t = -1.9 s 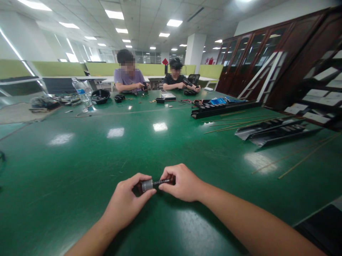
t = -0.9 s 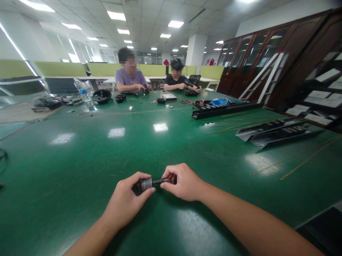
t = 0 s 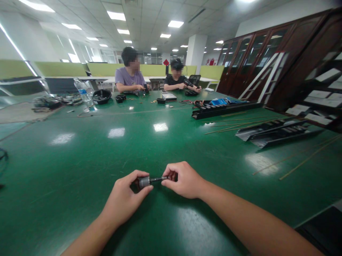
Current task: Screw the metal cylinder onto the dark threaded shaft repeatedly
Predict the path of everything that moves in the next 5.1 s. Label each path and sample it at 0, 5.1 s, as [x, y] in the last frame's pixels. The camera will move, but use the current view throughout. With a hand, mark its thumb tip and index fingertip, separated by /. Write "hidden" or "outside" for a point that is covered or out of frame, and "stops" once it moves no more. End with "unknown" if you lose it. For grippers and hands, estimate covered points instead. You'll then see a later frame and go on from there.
metal cylinder with dark threaded shaft: [150, 181] [101, 176]
left hand: [150, 186]/[149, 178] [122, 179]/[120, 168]

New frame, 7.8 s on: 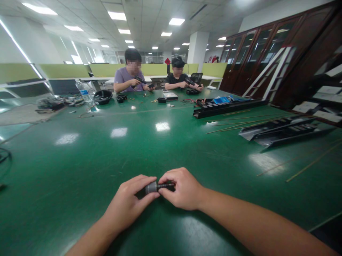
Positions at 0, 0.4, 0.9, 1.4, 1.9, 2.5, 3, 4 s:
metal cylinder with dark threaded shaft: [157, 186] [156, 185] [155, 185] [154, 184] [154, 183] [153, 182] [151, 181] [149, 179]
left hand: [157, 194]/[159, 182] [156, 193]/[157, 181] [154, 192]/[155, 180] [153, 191]/[153, 178] [152, 190]/[153, 178] [152, 189]/[152, 177] [151, 188]/[151, 176] [148, 184]/[149, 174]
right hand: [161, 191]/[158, 188] [161, 191]/[159, 187] [161, 190]/[160, 187] [162, 189]/[161, 187] [161, 188]/[161, 185] [161, 187]/[162, 185] [161, 186]/[162, 184] [163, 184]/[164, 181]

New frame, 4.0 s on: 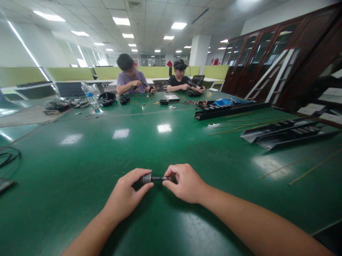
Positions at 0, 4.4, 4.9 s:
metal cylinder with dark threaded shaft: [152, 178] hidden [143, 183]
right hand: [165, 183]/[166, 181] [170, 232]/[155, 219] [162, 210]/[165, 200]

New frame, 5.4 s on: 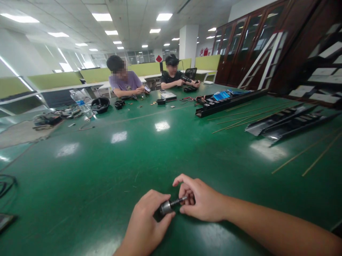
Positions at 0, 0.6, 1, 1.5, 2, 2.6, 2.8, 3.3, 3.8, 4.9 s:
right hand: [183, 215]/[175, 191] [184, 216]/[177, 204] [182, 215]/[178, 208] [182, 213]/[180, 209] stops

